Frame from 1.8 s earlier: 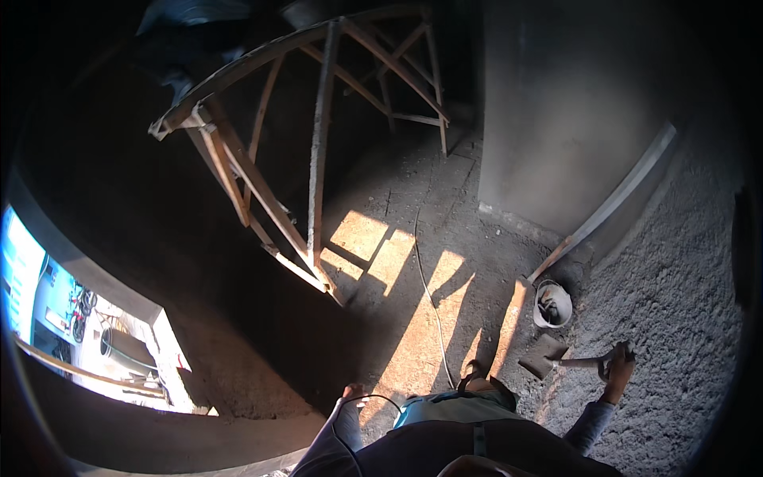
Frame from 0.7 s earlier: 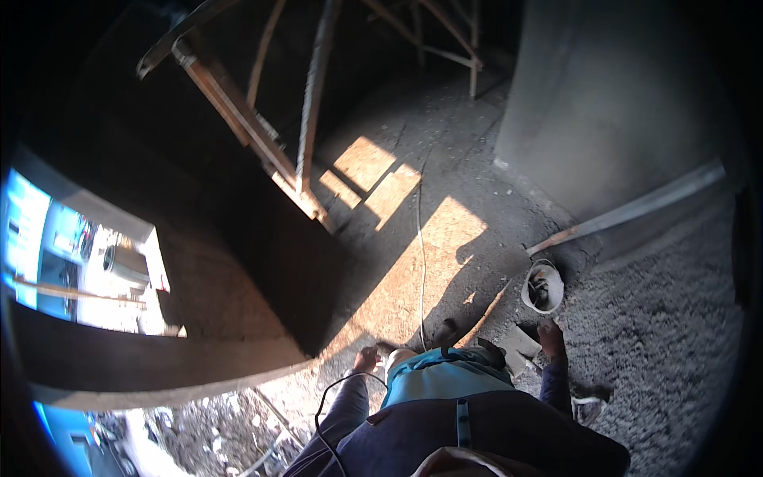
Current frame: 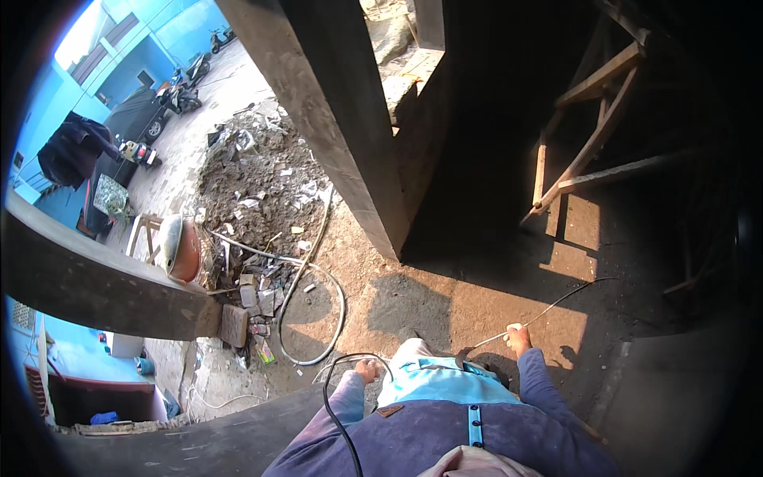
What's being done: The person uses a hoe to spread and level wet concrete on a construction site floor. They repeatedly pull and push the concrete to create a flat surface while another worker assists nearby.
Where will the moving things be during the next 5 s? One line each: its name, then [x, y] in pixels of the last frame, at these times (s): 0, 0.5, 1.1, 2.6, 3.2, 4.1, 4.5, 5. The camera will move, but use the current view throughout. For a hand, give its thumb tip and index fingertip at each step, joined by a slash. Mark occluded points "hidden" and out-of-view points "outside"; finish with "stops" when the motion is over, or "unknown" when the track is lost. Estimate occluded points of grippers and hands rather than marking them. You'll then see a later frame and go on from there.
left hand: [373, 360]/[377, 362] [334, 384]/[338, 384] [340, 344]/[346, 347] [256, 244]/[260, 246] [276, 196]/[278, 202] [302, 119]/[304, 124] [325, 84]/[326, 88] [348, 52]/[350, 57]
right hand: [508, 327]/[505, 329] [398, 298]/[404, 300] [381, 264]/[387, 265] [353, 211]/[358, 212] [358, 175]/[360, 179] [377, 105]/[377, 110] [386, 95]/[387, 99] [408, 46]/[407, 48]

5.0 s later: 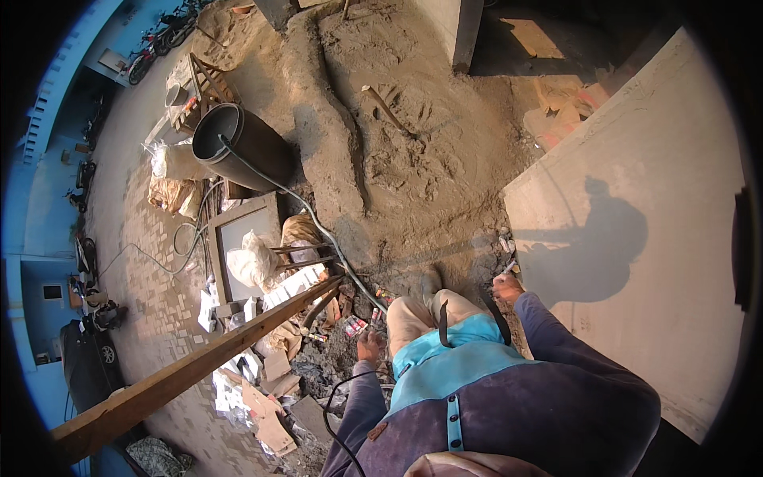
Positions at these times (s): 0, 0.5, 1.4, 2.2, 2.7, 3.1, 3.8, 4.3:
muddy hoe with long wooden handle: [390, 114] [390, 114] [390, 114] [356, 145] [342, 110] [331, 99] [364, 154] [362, 107]
left hand: [372, 329]/[376, 330] [309, 295]/[310, 300] [273, 120]/[277, 126] [350, 159]/[347, 173] [346, 126]/[341, 129] [328, 118]/[323, 116] [364, 180]/[359, 180] [354, 112]/[356, 119]
right hand: [493, 281]/[489, 284] [438, 240]/[435, 243] [399, 217]/[401, 220] [338, 159]/[337, 162] [318, 148]/[323, 152] [314, 114]/[316, 116] [338, 182]/[342, 188] [359, 139]/[367, 137]

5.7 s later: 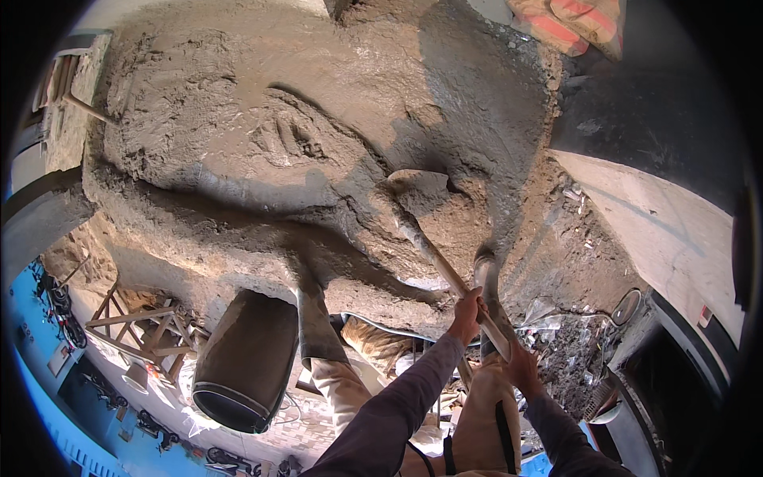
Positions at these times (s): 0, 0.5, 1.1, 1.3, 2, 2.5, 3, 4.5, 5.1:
muddy hoe with long wooden handle: [438, 260] [259, 114] [358, 202] [423, 254] [234, 154] [328, 207] [453, 264] [431, 259] [336, 120]
left hand: [475, 281]/[473, 289] [282, 267]/[295, 256] [366, 215]/[388, 213] [443, 253]/[448, 265] [256, 180]/[254, 190] [366, 251]/[344, 241] [476, 276]/[473, 284] [457, 260]/[457, 268] [379, 272]/[385, 269]
right hand: [503, 353]/[508, 340] [286, 138]/[287, 127] [436, 252]/[435, 244] [503, 313]/[504, 307] [235, 215]/[239, 217] [350, 287]/[355, 279] [493, 378]/[495, 365] [515, 359]/[517, 342] [418, 137]/[419, 126]

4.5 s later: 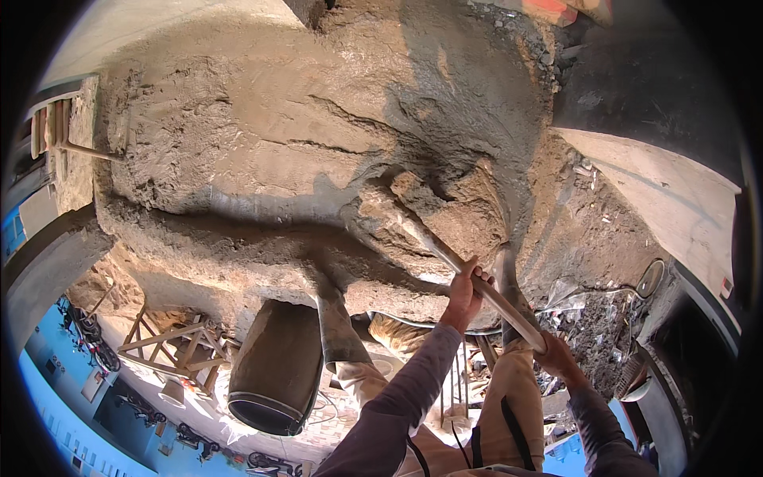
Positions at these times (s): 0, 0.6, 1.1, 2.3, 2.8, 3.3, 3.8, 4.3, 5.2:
muddy hoe with long wooden handle: [448, 255] [344, 124] [445, 215] [378, 124] stops
left hand: [472, 256]/[473, 264] [397, 272]/[403, 268] [465, 219]/[476, 228] [422, 418]/[418, 414] [334, 410]/[341, 401] [291, 464]/[299, 455] [243, 474]/[249, 468] [133, 430]/[138, 425] [98, 315]/[105, 309]
right hand: [535, 352]/[537, 334] [422, 135]/[422, 123] [528, 296]/[532, 284] [461, 267]/[452, 246] [485, 274]/[490, 257] [228, 320]/[237, 311] [268, 323]/[274, 319] [196, 308]/[201, 312] [220, 229]/[231, 227]

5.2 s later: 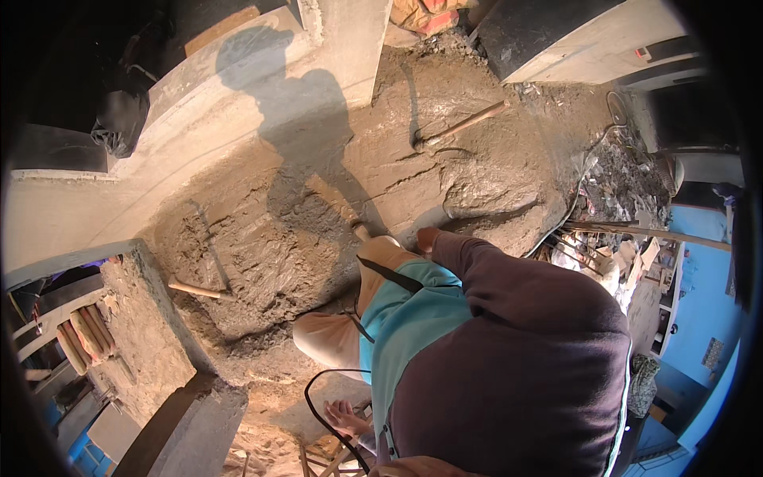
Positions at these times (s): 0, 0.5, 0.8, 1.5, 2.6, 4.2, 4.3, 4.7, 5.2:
muddy hoe with long wooden handle: [458, 126] [458, 126] [458, 126] [458, 126] [443, 134] [327, 327] [332, 320] [281, 324] [325, 274]
left hand: [333, 401]/[333, 393] [319, 356]/[323, 352] [332, 361]/[337, 359] [385, 313]/[387, 312] [415, 324]/[415, 320] [314, 321]/[321, 321] [323, 312]/[331, 310] [268, 317]/[277, 319] [316, 269]/[323, 269]
right hand: [426, 230]/[430, 227] [388, 195]/[388, 196] [479, 175]/[481, 174] [513, 105]/[515, 112] [447, 134]/[450, 134] [377, 279]/[362, 277] [394, 266]/[378, 264] [339, 297]/[333, 288] [384, 255]/[383, 246]

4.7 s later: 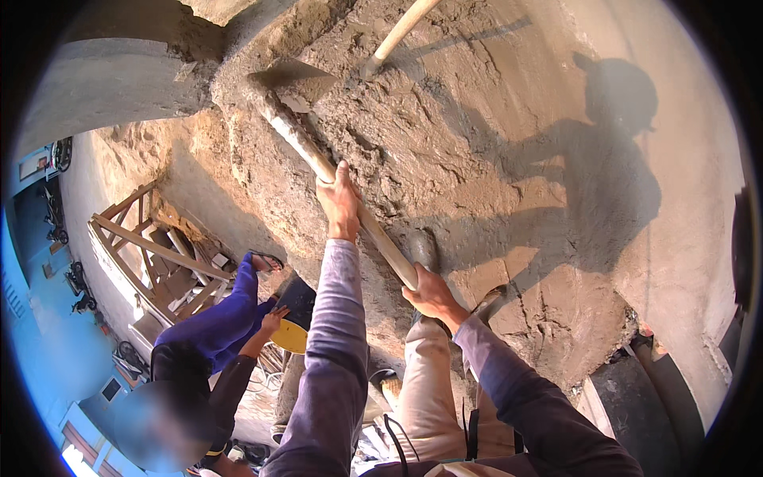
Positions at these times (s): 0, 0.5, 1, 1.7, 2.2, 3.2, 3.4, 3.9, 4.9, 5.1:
muddy hoe with long wooden handle: [327, 175] [430, 244] [473, 296] [407, 223] [493, 312] [334, 140] [336, 162] [394, 226] [343, 179] [338, 140]
left hand: [342, 160]/[340, 173] [425, 218]/[427, 231] [498, 303]/[497, 313] [412, 218]/[401, 220] [499, 310]/[500, 317] [349, 151]/[335, 155] [355, 169]/[341, 172] [407, 239]/[394, 241] [367, 187]/[355, 191] [365, 171]/[344, 162]
right hand: [402, 285]/[411, 268] [469, 340]/[475, 328] [517, 386]/[523, 380] [442, 295]/[446, 287] [516, 390]/[526, 384] [362, 221]/[368, 209] [369, 240]/[374, 230] [428, 308]/[433, 297] [392, 269]/[401, 255] [355, 217]/[361, 214]

